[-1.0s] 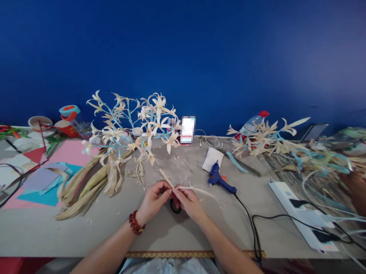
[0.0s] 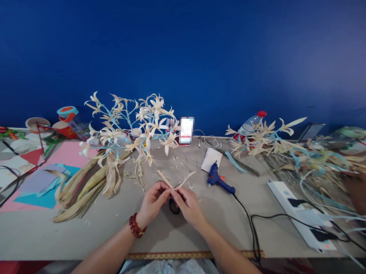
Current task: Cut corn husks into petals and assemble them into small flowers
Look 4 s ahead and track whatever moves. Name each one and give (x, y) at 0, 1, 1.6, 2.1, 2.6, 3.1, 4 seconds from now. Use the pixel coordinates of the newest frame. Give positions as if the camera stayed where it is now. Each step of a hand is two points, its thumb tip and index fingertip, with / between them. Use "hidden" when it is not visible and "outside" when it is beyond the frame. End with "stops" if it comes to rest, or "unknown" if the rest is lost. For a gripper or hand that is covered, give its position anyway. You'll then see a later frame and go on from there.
pale corn husk strip: (180, 186) (173, 192) (176, 189) (179, 189) (173, 193) (178, 192) (176, 191)
right hand: (173, 192)/(172, 200) (175, 194)/(176, 207) (173, 194)/(172, 203) (179, 191)/(179, 205) (176, 193)/(179, 207) (175, 194)/(175, 204) (176, 193)/(179, 207)

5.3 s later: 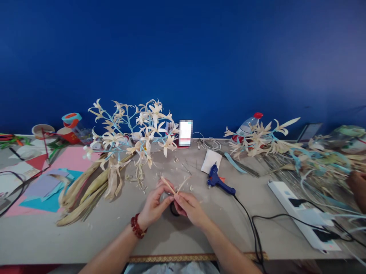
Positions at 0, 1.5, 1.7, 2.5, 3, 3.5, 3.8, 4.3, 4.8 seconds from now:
thin wooden stick: (174, 193) (173, 195) (180, 191) (187, 188) (177, 191) (175, 193) (180, 192) (175, 193) (183, 193)
right hand: (175, 194)/(178, 209) (173, 196)/(176, 210) (181, 191)/(185, 207) (186, 184)/(184, 198) (177, 191)/(178, 204) (176, 193)/(181, 209) (181, 191)/(186, 206) (178, 194)/(182, 208) (185, 194)/(191, 209)

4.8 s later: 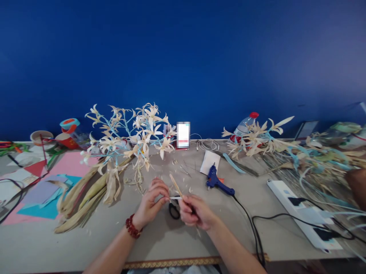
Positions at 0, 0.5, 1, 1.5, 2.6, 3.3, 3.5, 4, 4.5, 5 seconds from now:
pale corn husk strip: (175, 198) (173, 186) (161, 180) (159, 179) (156, 185) (157, 186) (157, 186) (156, 185) (158, 188) (158, 188)
thin wooden stick: (181, 195) (189, 181) (201, 188) stops
black-handled scissors: (173, 207) (173, 207) (170, 210) (177, 207) (161, 209) (162, 208) (166, 205) (169, 213) stops
left hand: (169, 197)/(170, 199) (166, 194)/(166, 197) (158, 188)/(158, 185) (157, 185)/(157, 183) (158, 187)/(156, 180) (159, 187)/(156, 181) (159, 187)/(158, 180) (157, 187)/(157, 177) (158, 190)/(160, 181) (159, 192)/(162, 183)
right hand: (183, 196)/(190, 211) (193, 185)/(190, 188) (176, 212)/(179, 205) (183, 204)/(186, 203) (170, 216)/(174, 211) (169, 212)/(176, 214) (171, 208)/(178, 211) (180, 217)/(188, 217) (183, 222)/(189, 221) (182, 223)/(191, 219)

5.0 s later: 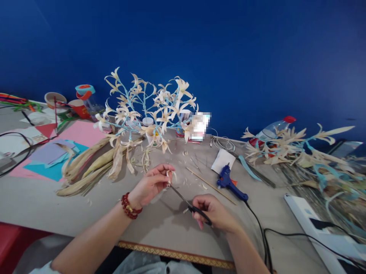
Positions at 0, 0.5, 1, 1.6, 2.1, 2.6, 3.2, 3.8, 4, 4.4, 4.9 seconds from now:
pale corn husk strip: (170, 174) (170, 175) (170, 171) (173, 177) (177, 180) stops
black-handled scissors: (189, 205) (190, 206) (192, 199) (191, 199) (186, 199) (185, 199) (184, 199) (185, 199) (186, 199) (189, 195) (188, 194)
left hand: (171, 178)/(175, 170) (170, 178)/(174, 170) (172, 176)/(173, 164) (172, 178)/(175, 167) (176, 184)/(178, 167) (176, 183)/(171, 160) (176, 184)/(170, 158) (176, 183)/(170, 159) (176, 182)/(170, 159) (176, 181)/(171, 158) (175, 182)/(174, 165)
right hand: (193, 217)/(200, 214) (189, 217)/(200, 213) (195, 211)/(200, 208) (193, 209)/(200, 209) (188, 209)/(190, 210) (187, 207)/(187, 209) (187, 208)/(187, 210) (188, 206)/(186, 211) (188, 205)/(186, 211) (186, 202)/(194, 207) (185, 200)/(191, 204)

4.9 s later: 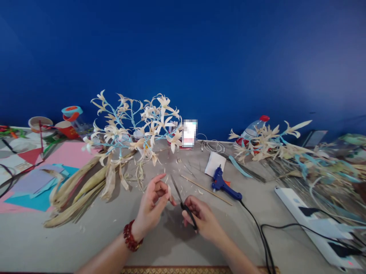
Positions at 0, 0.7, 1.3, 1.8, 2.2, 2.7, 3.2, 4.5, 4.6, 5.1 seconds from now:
pale corn husk strip: (169, 190) (167, 191) (167, 190) (169, 191) (175, 195) stops
black-handled scissors: (182, 203) (176, 211) (176, 211) (185, 204) (181, 210) stops
left hand: (168, 193)/(165, 176) (166, 193)/(163, 175) (167, 193)/(164, 175) (168, 192)/(165, 176) (172, 194)/(173, 181) (173, 198)/(175, 199) (164, 190)/(166, 192) (164, 191)/(167, 193) (170, 196)/(174, 193) (169, 193)/(172, 190)
right hand: (180, 209)/(187, 212) (175, 220)/(182, 221) (173, 218)/(182, 222) (189, 211)/(193, 209) (183, 199)/(178, 185) (180, 197)/(180, 199) (180, 196)/(180, 200) stops

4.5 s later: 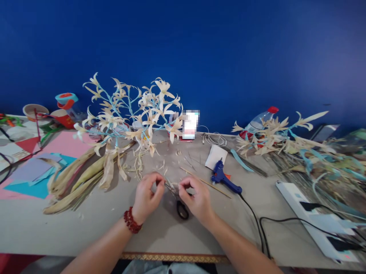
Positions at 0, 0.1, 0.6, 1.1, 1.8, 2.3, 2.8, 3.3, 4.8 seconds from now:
left hand: (162, 183)/(166, 185) (168, 187)/(172, 185) (167, 185)/(171, 182) (165, 184)/(168, 184) (172, 189)/(173, 194) (169, 189)/(173, 187) (169, 190)/(170, 195) (170, 190)/(171, 195) (166, 187)/(166, 194)

